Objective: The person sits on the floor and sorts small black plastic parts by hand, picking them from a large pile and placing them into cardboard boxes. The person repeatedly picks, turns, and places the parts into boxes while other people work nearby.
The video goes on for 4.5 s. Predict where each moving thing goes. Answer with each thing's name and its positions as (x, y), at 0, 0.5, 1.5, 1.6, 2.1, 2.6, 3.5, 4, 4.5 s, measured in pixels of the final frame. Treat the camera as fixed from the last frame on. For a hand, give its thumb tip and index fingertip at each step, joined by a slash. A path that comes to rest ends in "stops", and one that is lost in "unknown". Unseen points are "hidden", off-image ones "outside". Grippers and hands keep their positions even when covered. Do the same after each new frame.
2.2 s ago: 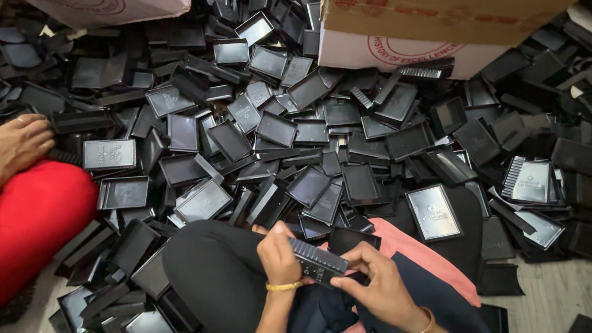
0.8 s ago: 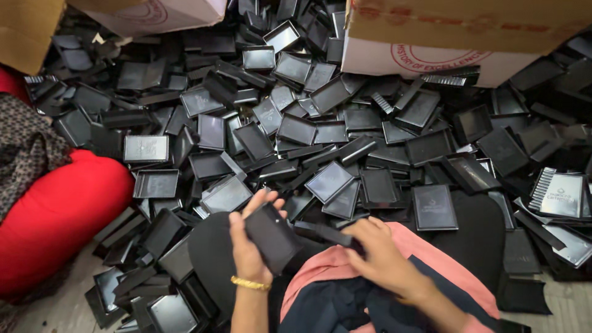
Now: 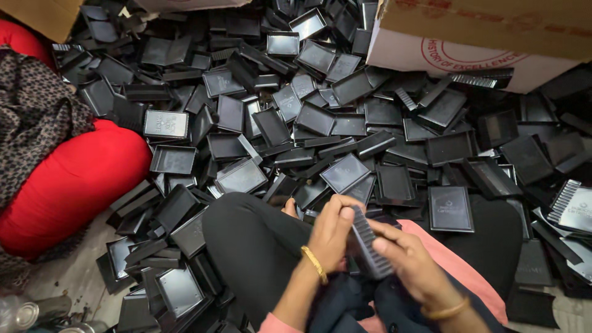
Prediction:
black plastic tray: (359, 246) (342, 215) hidden hidden hidden hidden hidden hidden hidden
black ribbed lid: (371, 242) (345, 204) hidden hidden hidden hidden hidden hidden hidden
black ribbed lid: hidden hidden hidden hidden hidden (344, 149) (340, 184) (345, 183) (345, 198)
black plastic tray: hidden hidden hidden hidden hidden (454, 193) (418, 192) (392, 192) (353, 202)
left hand: (353, 209)/(360, 208) (308, 192)/(303, 196) (323, 178)/(325, 156) (256, 124)/(262, 119) (288, 144)/(284, 124) (338, 185)/(345, 177) (338, 171)/(348, 146) (323, 172)/(329, 158) (325, 178)/(345, 168)
right hand: (374, 242)/(359, 223) (370, 215)/(384, 216) (357, 207)/(356, 185) (358, 208)/(357, 189) (366, 224)/(368, 204) (438, 211)/(460, 191) (412, 217)/(436, 185) (380, 215)/(407, 180) (345, 227)/(360, 192)

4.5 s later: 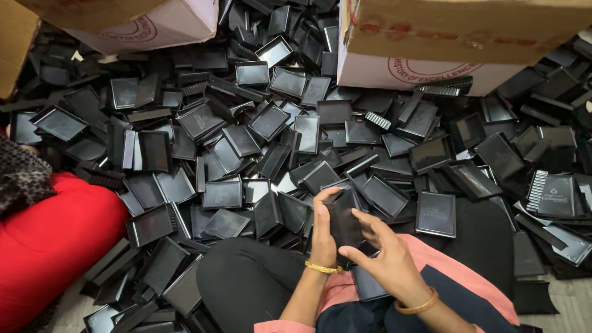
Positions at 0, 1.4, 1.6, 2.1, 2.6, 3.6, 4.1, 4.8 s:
black ribbed lid: hidden (289, 208) (354, 218) (318, 223) (330, 236) (380, 179) (425, 16) hidden
black plastic tray: hidden (369, 194) (396, 178) (334, 220) (326, 246) (380, 190) (425, 19) hidden
black plastic tray: hidden hidden hidden hidden hidden (309, 222) (274, 204) (316, 230)
left hand: (318, 205)/(335, 191) (277, 212)/(276, 179) (330, 223)/(334, 198) (289, 203)/(308, 187) (297, 203)/(318, 213) (296, 210)/(292, 199) (252, 217)/(250, 183) (288, 206)/(309, 196)
right hand: (345, 251)/(354, 213) (360, 204)/(370, 166) (400, 175)/(400, 163) (337, 245)/(348, 224) (344, 249)/(334, 238) (393, 192)/(391, 165) (318, 196)/(328, 158) (335, 249)/(330, 219)

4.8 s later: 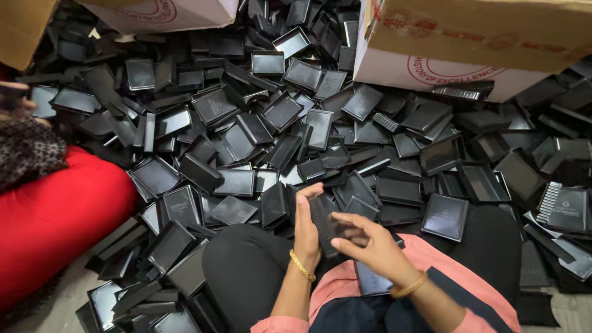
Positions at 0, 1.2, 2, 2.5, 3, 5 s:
black ribbed lid: hidden hidden (352, 154) (390, 217) hidden hidden
black case with ribbed edge: hidden (491, 117) (432, 189) (433, 235) hidden hidden
black plastic case: hidden hidden hidden hidden (355, 227) (489, 21)
left hand: (296, 197)/(318, 189) (357, 156)/(359, 153) (340, 152)/(347, 146) (362, 210)/(376, 209) (342, 194)/(354, 180) (346, 166)/(341, 163)
right hand: (340, 244)/(336, 214) (494, 83)/(491, 97) (420, 199)/(429, 174) (421, 242)/(439, 189) unknown

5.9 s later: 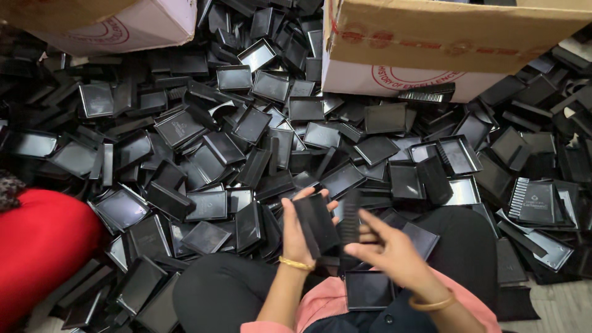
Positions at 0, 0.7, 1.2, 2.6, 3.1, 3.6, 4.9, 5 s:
black plastic tray: (314, 225) (330, 246) (458, 22) hidden hidden hidden hidden hidden
black ribbed lid: (351, 227) (335, 242) (458, 18) hidden hidden hidden hidden hidden
black plastic tray: hidden hidden (315, 201) (311, 219) (327, 229) (329, 230) hidden hidden
black ribbed lid: hidden hidden hidden hidden hidden hidden (367, 177) (367, 196)
left hand: (284, 200)/(313, 189) (310, 201)/(305, 218) (320, 191)/(317, 187) (288, 203)/(307, 189) (313, 205)/(324, 189) (311, 208)/(323, 189) (273, 202)/(242, 190) (273, 204)/(248, 189)
right hand: (351, 248)/(358, 209) (346, 257)/(337, 258) (469, 59)/(443, 62) (335, 255)/(346, 214) (345, 244)/(348, 209) (339, 247)/(346, 210) (345, 173)/(361, 152) (351, 197)/(360, 176)

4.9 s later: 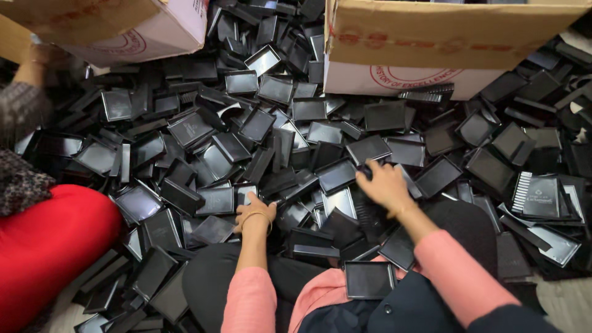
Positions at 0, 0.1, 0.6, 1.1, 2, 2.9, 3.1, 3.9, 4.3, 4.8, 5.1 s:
black plastic tray: (248, 197) (248, 196) (302, 223) (312, 229) hidden hidden hidden hidden hidden hidden hidden
black ribbed lid: (368, 174) (369, 192) (318, 223) (318, 225) hidden hidden hidden hidden hidden hidden hidden
black plastic tray: hidden hidden hidden hidden (314, 182) (322, 223) (327, 228) (335, 240) (451, 21) outside outside
black ribbed lid: hidden hidden hidden hidden (367, 217) (333, 220) (335, 226) (338, 231) (451, 18) outside outside
black plastic tray: hidden hidden hidden hidden hidden hidden hidden hidden (329, 224) (337, 207) (320, 207)
left hand: (278, 200)/(249, 189) (279, 201)/(254, 187) (275, 202)/(296, 194) (295, 200)/(319, 189) (320, 183)/(312, 172) (306, 197)/(323, 184) (316, 199)/(326, 184) (320, 203)/(305, 217) (327, 212)/(313, 191) (324, 200)/(322, 183) (292, 190)/(309, 179)
right hand: (346, 169)/(363, 150) (353, 193)/(362, 173) (323, 249)/(334, 228) (328, 250)/(325, 216) (367, 207)/(371, 172) (339, 241)/(340, 204) (339, 243)/(342, 205) (340, 247)/(344, 240) (472, 67)/(438, 65) (343, 128)/(339, 99) (380, 165)/(370, 146)

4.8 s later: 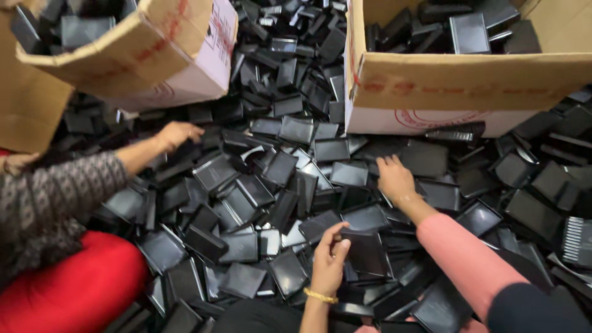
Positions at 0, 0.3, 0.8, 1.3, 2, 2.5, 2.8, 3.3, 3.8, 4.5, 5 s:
black plastic tray: (364, 253) (346, 254) (354, 260) (353, 261) (359, 277) (388, 27) stops
black ribbed lid: hidden (382, 195) (360, 253) (359, 251) (362, 268) (388, 27) stops
black plastic tray: hidden hidden hidden hidden hidden (333, 208) (348, 215) (365, 256) (364, 255) (374, 262) (385, 271)
black ribbed lid: hidden hidden hidden hidden hidden hidden (417, 158) (380, 249) (413, 245) (387, 262) (390, 268)
left hand: (350, 244)/(346, 226) (317, 236)/(334, 223) (340, 242)/(351, 232) (333, 242)/(343, 222) (345, 246)/(330, 260) (350, 234)/(352, 213) (334, 216)/(339, 208) (350, 242)/(358, 223) (364, 228)/(369, 228) (351, 225)/(374, 220) (377, 237)/(368, 238)
right hand: (368, 171)/(363, 143) (409, 210)/(398, 190) (362, 279)/(366, 246) (365, 276)/(362, 239) (373, 283)/(371, 272) (412, 155)/(415, 133) (426, 157)/(429, 136) (396, 246)/(395, 211) (409, 253)/(443, 217) (390, 286)/(407, 235) (396, 269)/(381, 263)

